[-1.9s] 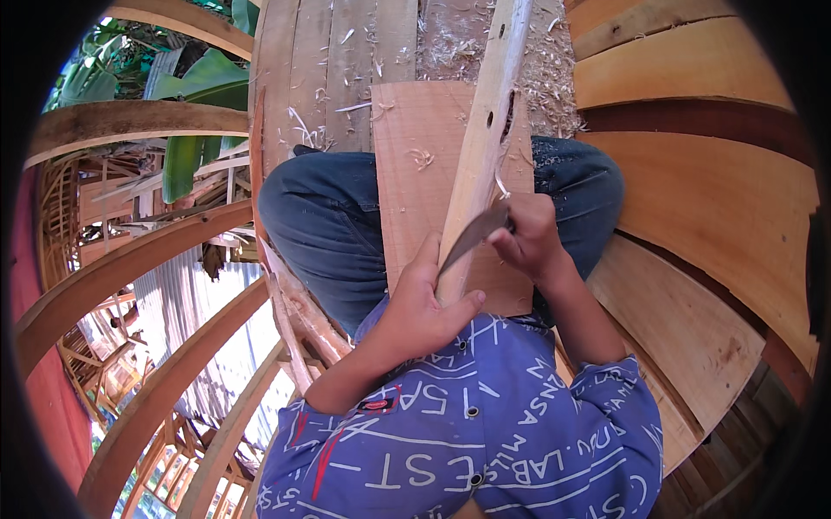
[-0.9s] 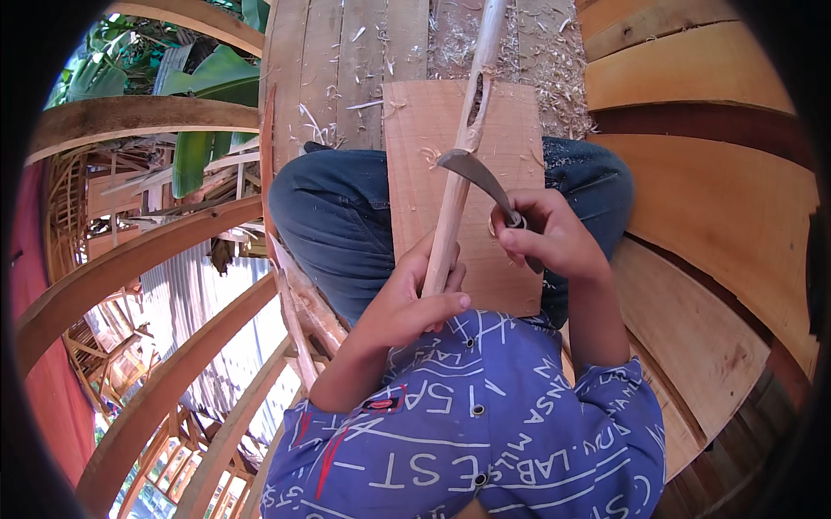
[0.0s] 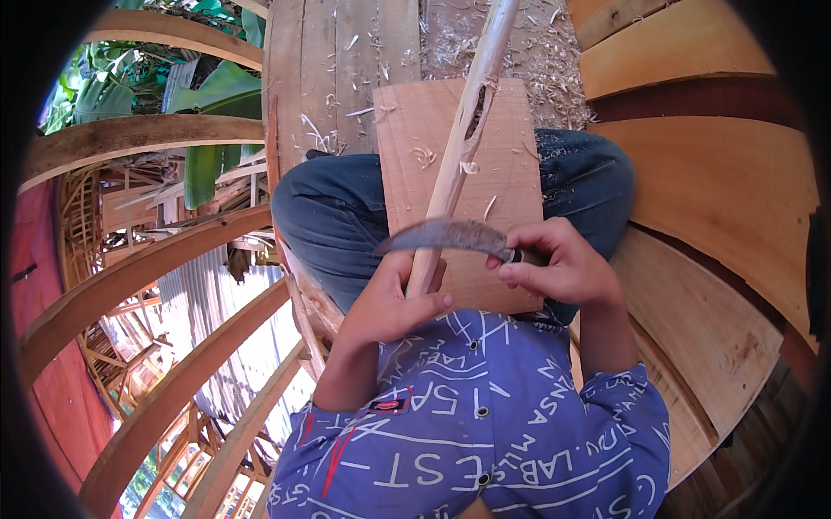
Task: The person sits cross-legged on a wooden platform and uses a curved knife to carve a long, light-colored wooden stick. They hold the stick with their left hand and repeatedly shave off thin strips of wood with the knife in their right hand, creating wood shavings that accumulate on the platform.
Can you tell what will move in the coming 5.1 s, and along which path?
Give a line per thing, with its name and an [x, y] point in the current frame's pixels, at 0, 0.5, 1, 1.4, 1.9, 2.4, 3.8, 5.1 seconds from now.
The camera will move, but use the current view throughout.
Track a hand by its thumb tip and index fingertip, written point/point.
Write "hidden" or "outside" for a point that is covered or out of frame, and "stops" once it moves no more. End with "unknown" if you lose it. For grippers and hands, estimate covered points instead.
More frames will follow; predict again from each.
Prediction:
long pale wooden stick: [462, 143] [444, 138] [458, 134] [452, 136] [460, 135] [430, 135] [438, 140] [442, 145]
curved knife: [470, 237] [482, 173] [486, 171] [478, 179] [482, 167] [477, 219] [483, 161] [444, 202]
left hand: [457, 299]/[425, 268] [448, 292]/[418, 261] [451, 287]/[439, 252] [448, 288]/[450, 232] [447, 293]/[441, 254] [438, 280]/[422, 250] [445, 280]/[427, 252] [447, 280]/[428, 253]
right hand: [505, 260]/[498, 256] [505, 226]/[500, 221] [515, 241]/[497, 212] [524, 242]/[486, 233] [516, 236]/[493, 228] [516, 273]/[504, 265] [518, 215]/[499, 221] [482, 239]/[470, 252]

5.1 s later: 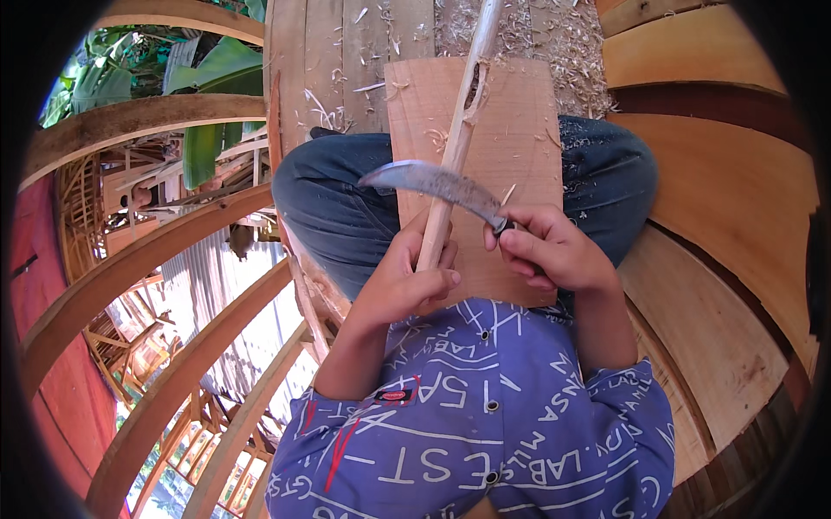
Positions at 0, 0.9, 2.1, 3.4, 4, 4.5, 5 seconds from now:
long pale wooden stick: [461, 130] [475, 127] [469, 112] [504, 112] [518, 87] [500, 75] [517, 92]
curved knife: [461, 192] [494, 139] [523, 130] [704, 112] [582, 112] [531, 168] [539, 183]
left hand: [462, 277]/[441, 245] [448, 280]/[437, 245] [475, 274]/[440, 237] [475, 308]/[454, 263] [503, 256]/[473, 194] [479, 269]/[467, 186] [486, 302]/[480, 213]
right hand: [501, 234]/[487, 246] [510, 214]/[501, 210] [549, 202]/[532, 200] [677, 145]/[663, 139] [504, 182]/[537, 169] [530, 207]/[527, 202] [528, 194]/[557, 186]

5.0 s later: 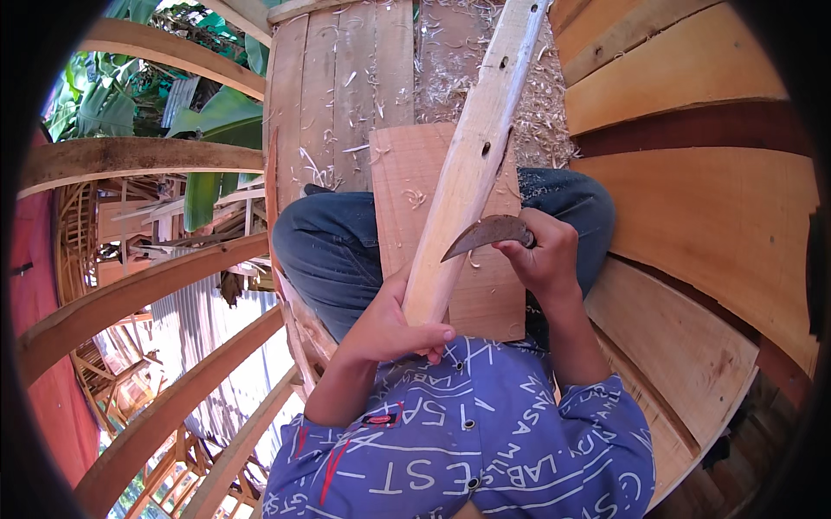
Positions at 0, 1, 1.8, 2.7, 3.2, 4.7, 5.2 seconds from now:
long pale wooden stick: [475, 156] [452, 154] [451, 169] [510, 182] [508, 164] [527, 169] [468, 153]
curved knife: [499, 230] [473, 264] [498, 213] [590, 134] [528, 210] [566, 166] [477, 232]
left hand: [454, 329]/[449, 258] [452, 323]/[432, 247] [454, 328]/[432, 259] [453, 351]/[440, 283] [464, 314]/[455, 273] [477, 321]/[469, 314] [453, 298]/[445, 284]
right hand: [488, 240]/[516, 232] [467, 283]/[510, 258] [491, 224]/[537, 224] [581, 138]/[585, 173] [468, 242]/[466, 225] [546, 186]/[568, 210] [470, 247]/[520, 241]

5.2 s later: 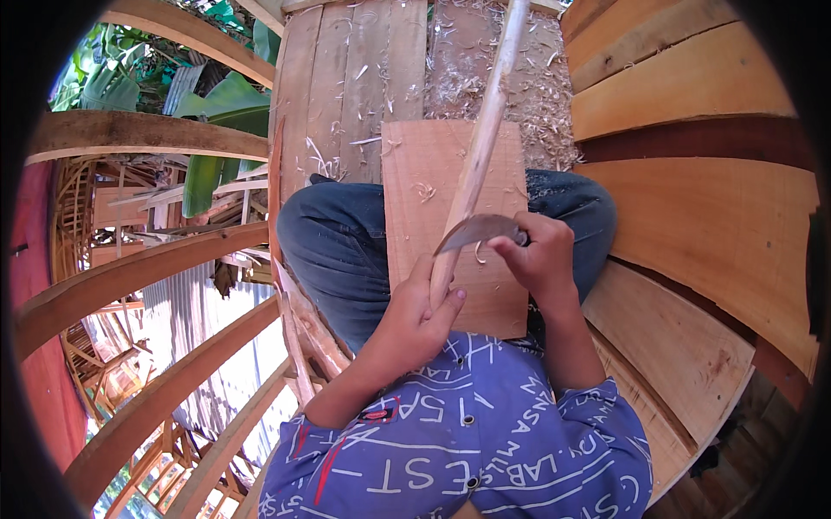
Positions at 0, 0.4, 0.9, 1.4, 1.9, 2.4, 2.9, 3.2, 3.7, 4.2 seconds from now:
long pale wooden stick: [482, 149] [495, 158] [484, 149] [487, 152] [528, 173] [476, 152] [518, 168] [494, 157] [488, 154] [526, 178]
curved knife: [486, 228] [506, 209] [496, 233] [496, 210] [589, 144] [488, 223] [574, 149] [498, 227] [499, 225] [597, 161]
left hand: [460, 293]/[452, 279] [467, 303]/[458, 294] [465, 286]/[448, 267] [460, 286]/[444, 270] [473, 317]/[455, 301] [457, 279]/[422, 256] [469, 308]/[436, 285] [460, 283]/[426, 262] [467, 281]/[430, 249] [478, 303]/[441, 272]
right hand: [479, 243]/[526, 240] [494, 223]/[539, 224] [491, 245]/[531, 241] [490, 225]/[535, 219] [570, 156]/[586, 187] [484, 238]/[525, 235] [561, 163]/[579, 193] [497, 241]/[539, 239] [493, 238]/[539, 231] [579, 179]/[579, 203]

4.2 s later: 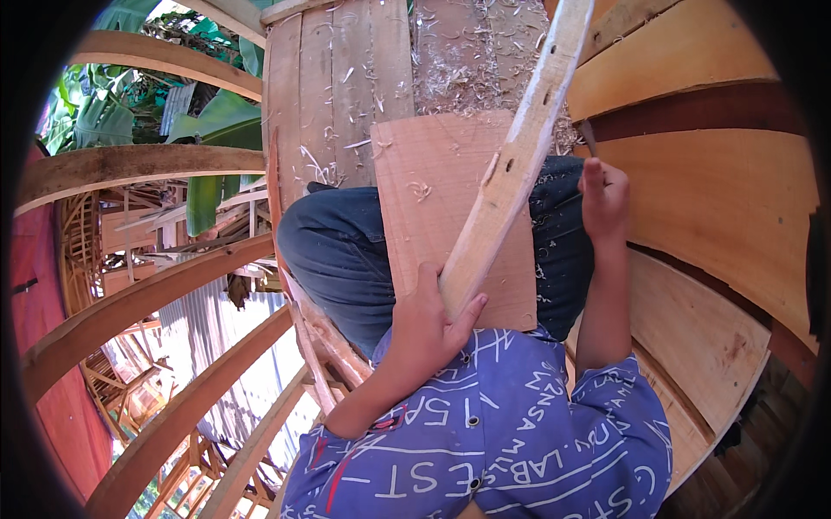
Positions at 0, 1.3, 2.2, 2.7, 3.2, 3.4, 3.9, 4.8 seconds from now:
long pale wooden stick: [518, 166] [520, 181] [528, 188] [436, 173] [532, 195] [495, 169] [506, 121] [508, 123]
curved knife: [591, 140] [555, 139] [585, 134] [479, 258] [590, 113] [571, 148] [532, 194] [490, 229]
left hand: [482, 298]/[442, 270] [480, 351]/[471, 310] [489, 369]/[489, 327] [454, 341]/[445, 294] [482, 369]/[480, 324] [473, 338]/[469, 292] [490, 289]/[492, 287] [480, 283]/[473, 271]
right hand: [573, 162]/[577, 185] [544, 164]/[574, 184] [572, 151]/[591, 178] [475, 278]/[532, 247] [581, 133]/[593, 171] [568, 169]/[541, 210] [481, 225]/[475, 211] [486, 243]/[529, 235]

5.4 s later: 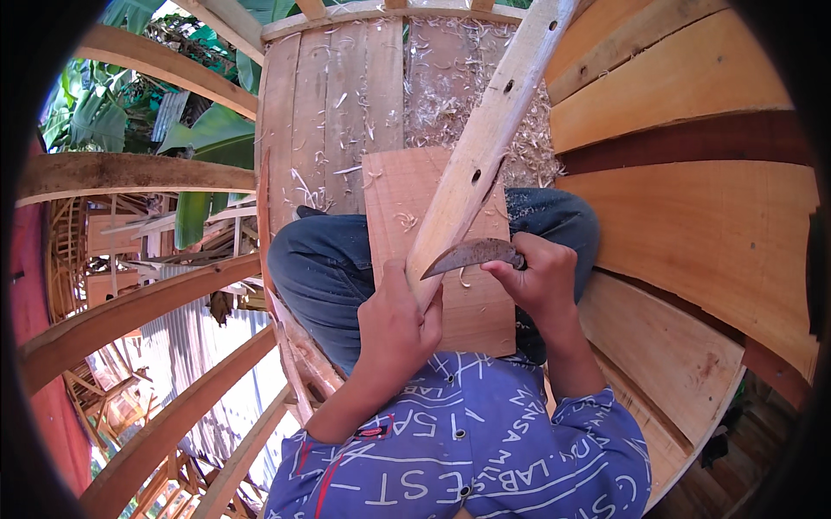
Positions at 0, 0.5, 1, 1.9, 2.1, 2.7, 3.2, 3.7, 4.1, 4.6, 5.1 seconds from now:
long pale wooden stick: [479, 156] [481, 160] [479, 162] [464, 166] [468, 162] [497, 160] [474, 162] [475, 162] [467, 162] [465, 163] [448, 163]
curved knife: [478, 252] [485, 244] [487, 240] [482, 237] [481, 238] [539, 177] [477, 254] [468, 253] [471, 247] [473, 216] [467, 221]
left hand: [436, 291]/[411, 263] [442, 293]/[417, 267] [446, 296]/[421, 278] [435, 297]/[416, 275] [435, 291]/[419, 270] [441, 293]/[426, 274] [436, 290]/[421, 268] [439, 292]/[423, 269] [431, 290]/[414, 266] [434, 281]/[424, 257] [424, 287]/[414, 264]
right hand: [476, 267]/[520, 260] [481, 257]/[529, 253] [483, 251]/[535, 250] [495, 275]/[512, 266] [507, 288]/[498, 280] [526, 245]/[530, 238] [507, 298]/[499, 293] [504, 276]/[493, 271] [499, 287]/[487, 287] [497, 270]/[489, 265] [498, 268]/[487, 266]

